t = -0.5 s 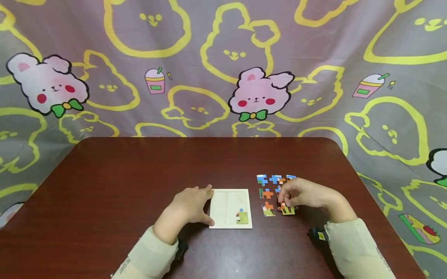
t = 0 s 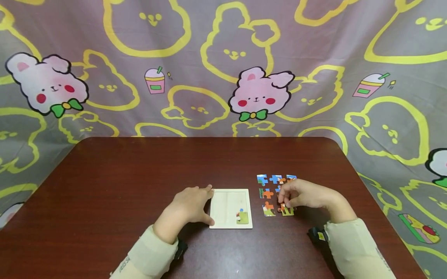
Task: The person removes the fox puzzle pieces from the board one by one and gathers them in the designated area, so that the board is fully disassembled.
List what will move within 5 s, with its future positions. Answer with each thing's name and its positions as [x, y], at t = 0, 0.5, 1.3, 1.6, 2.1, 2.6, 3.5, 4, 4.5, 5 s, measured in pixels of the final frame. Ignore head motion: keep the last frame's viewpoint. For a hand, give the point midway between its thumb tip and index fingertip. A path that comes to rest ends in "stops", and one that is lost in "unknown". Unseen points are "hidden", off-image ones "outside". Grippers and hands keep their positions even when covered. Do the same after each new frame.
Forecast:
green corner puzzle piece with blue tab: [242, 217] [242, 217] [242, 217] [243, 217] [243, 217] [242, 218] [248, 213] [259, 209] [274, 205] [293, 205]
right hand: [284, 206] [275, 200] [245, 213] [246, 214] [245, 214] [243, 214] [247, 209] [260, 205] [274, 200] [291, 200]

